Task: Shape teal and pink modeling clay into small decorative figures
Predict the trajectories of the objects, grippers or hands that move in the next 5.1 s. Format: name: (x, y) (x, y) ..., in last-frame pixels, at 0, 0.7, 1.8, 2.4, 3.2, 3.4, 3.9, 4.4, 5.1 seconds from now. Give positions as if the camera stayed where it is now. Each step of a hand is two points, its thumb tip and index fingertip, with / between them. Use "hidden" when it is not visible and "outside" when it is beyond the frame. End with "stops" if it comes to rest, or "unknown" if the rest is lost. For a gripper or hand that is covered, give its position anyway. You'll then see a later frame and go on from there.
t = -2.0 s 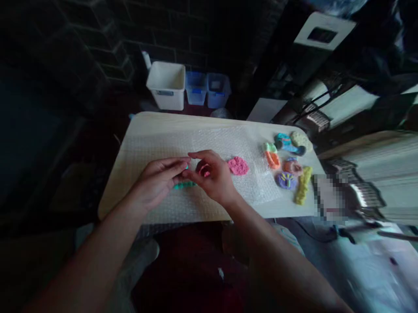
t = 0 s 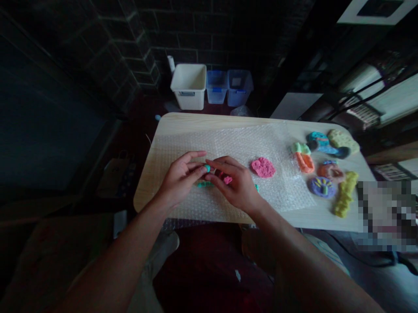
small teal clay piece: (208, 169) (210, 173) (228, 167) hidden hidden hidden (205, 170) (210, 175) (207, 173)
left hand: (211, 168)/(207, 153) (213, 173)/(211, 169) (190, 157)/(190, 155) (199, 163)/(202, 164) (212, 171)/(212, 169) (210, 165)/(205, 174) (211, 172)/(213, 166) (210, 165)/(213, 183) (212, 173)/(215, 168)
right hand: (208, 176)/(203, 166) (206, 181)/(202, 173) (218, 168)/(219, 167) (220, 161)/(220, 162) (204, 182)/(204, 164) (211, 176)/(209, 161) (213, 172)/(211, 163) (206, 179)/(202, 175) (210, 177)/(200, 166)

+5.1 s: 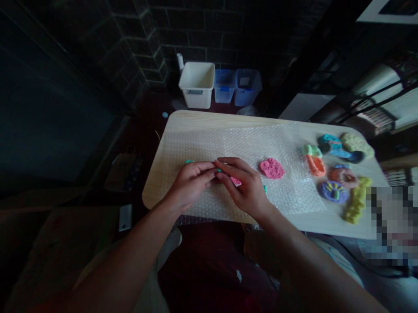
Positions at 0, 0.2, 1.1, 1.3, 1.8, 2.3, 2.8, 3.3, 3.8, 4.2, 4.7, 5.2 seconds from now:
small teal clay piece: (217, 171) (220, 176) (241, 164) (241, 162) (238, 164) (236, 166) (231, 165) (231, 166) (233, 167) (234, 168) (235, 168) (231, 167)
beaded teal clay stick: (218, 183) (218, 183) (218, 183) (218, 182) (217, 175) (211, 169) (205, 172) (207, 171) (205, 174) (206, 176) (206, 175) (214, 179)
left hand: (223, 171)/(226, 167) (220, 172)/(223, 160) (210, 174)/(212, 171) (217, 185)/(218, 181) (215, 179)/(217, 176) (218, 172)/(216, 160) (213, 165)/(214, 161) (211, 161)/(212, 163) (214, 165)/(209, 167) (214, 166)/(210, 168) (214, 164)/(215, 160) (216, 169)/(215, 165)
right hand: (220, 175)/(211, 164) (219, 176)/(213, 174) (241, 151)/(242, 176) (230, 160)/(232, 165) (239, 156)/(240, 160) (234, 157)/(232, 173) (233, 160)/(225, 163) (231, 162)/(230, 164) (230, 167)/(232, 167) (232, 164)/(235, 169) (233, 159)/(235, 174) (232, 162)/(230, 167)

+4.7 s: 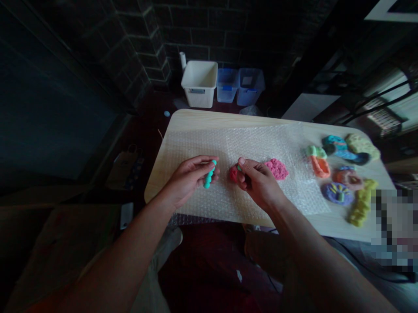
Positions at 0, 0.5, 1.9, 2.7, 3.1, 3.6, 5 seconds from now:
small teal clay piece: (239, 169) (235, 167) (226, 170) (225, 172) (225, 172) (225, 172) hidden
beaded teal clay stick: (210, 175) (218, 179) (220, 181) stops
left hand: (218, 164)/(218, 160) (220, 169)/(218, 165) (225, 175)/(221, 168) (227, 177)/(222, 170) (227, 178)/(222, 169) (227, 178)/(223, 170) (219, 181)/(223, 181)
right hand: (237, 159)/(238, 174) (236, 162)/(233, 167) (226, 176)/(228, 170) (224, 178)/(226, 173) (224, 178)/(224, 173) (224, 177)/(224, 173) (234, 165)/(232, 164)

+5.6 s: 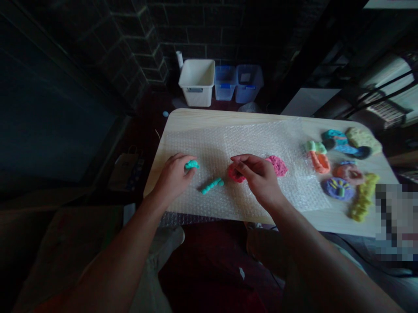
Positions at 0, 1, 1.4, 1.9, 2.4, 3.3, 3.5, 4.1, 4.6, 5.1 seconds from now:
rough teal clay lump: (191, 164) (215, 172) (214, 171) (210, 175) (186, 160) (208, 166) (214, 172) (215, 179) (193, 157) (195, 158)
small teal clay ball: hidden hidden hidden hidden hidden hidden hidden (232, 176) (234, 160) (245, 165)
left hand: (193, 168)/(197, 159) (221, 175)/(224, 175) (223, 177)/(221, 171) (221, 182)/(220, 177) (195, 162)/(195, 160) (211, 157)/(215, 163) (217, 162)/(219, 168) (223, 168)/(216, 176) (194, 148)/(191, 152) (197, 145)/(197, 154)
right hand: (234, 161)/(232, 161) (224, 177)/(217, 177) (222, 170)/(222, 171) (221, 180)/(216, 179) (242, 156)/(244, 156) (228, 162)/(226, 167) (219, 176)/(215, 163) (220, 178)/(220, 179) (234, 161)/(231, 157) (242, 150)/(247, 166)

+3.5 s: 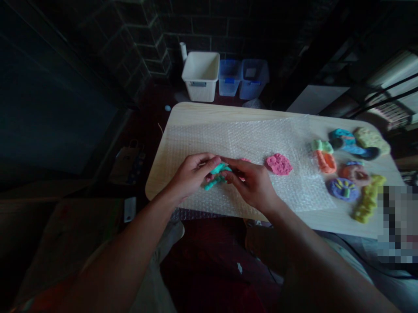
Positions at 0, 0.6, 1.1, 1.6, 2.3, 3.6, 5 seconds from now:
beaded teal clay stick: (214, 183) (214, 183) (214, 183) (214, 183) (214, 183) (219, 179) (214, 161)
rough teal clay lump: (219, 168) (220, 175) (197, 152) (200, 153) stops
small teal clay ball: hidden (237, 173) (240, 157) (252, 162) (241, 159) (238, 160) (243, 158)
left hand: (222, 158)/(223, 165) (229, 164)/(220, 172) (199, 143)/(195, 147) (202, 140)/(201, 149) (204, 162)/(209, 152) (219, 180)/(220, 179) (215, 159)/(213, 153)
right hand: (223, 173)/(219, 159) (225, 175)/(224, 175) (241, 158)/(237, 153) (249, 146)/(252, 163) (235, 161)/(236, 157) (241, 157)/(234, 158) (243, 156)/(240, 154)

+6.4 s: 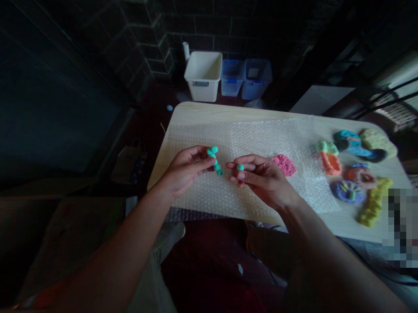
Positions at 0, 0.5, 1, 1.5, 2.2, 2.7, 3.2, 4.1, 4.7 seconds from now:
beaded teal clay stick: (216, 161) (215, 161) (217, 174) stops
rough teal clay lump: (206, 154) (206, 154) (206, 154) (205, 156) (213, 157) (223, 169) (225, 173) (221, 175) (203, 151)
small teal clay ball: (240, 167) (241, 171) (239, 161) (238, 165) (239, 164) (236, 173) (240, 178) (236, 181) hidden
left hand: (217, 160)/(214, 154) (217, 160)/(213, 155) (221, 174)/(218, 164) (208, 157)/(209, 154) (218, 160)/(218, 151) (229, 175)/(233, 166) (230, 177)/(235, 170) (231, 183)/(235, 180) (207, 149)/(207, 148)
right hand: (237, 174)/(236, 163) (236, 177)/(236, 167) (240, 163)/(236, 160) (233, 172)/(236, 163) (234, 167)/(235, 163) (231, 176)/(227, 175) (231, 181)/(230, 183) (232, 181)/(225, 181) (242, 161)/(245, 164)

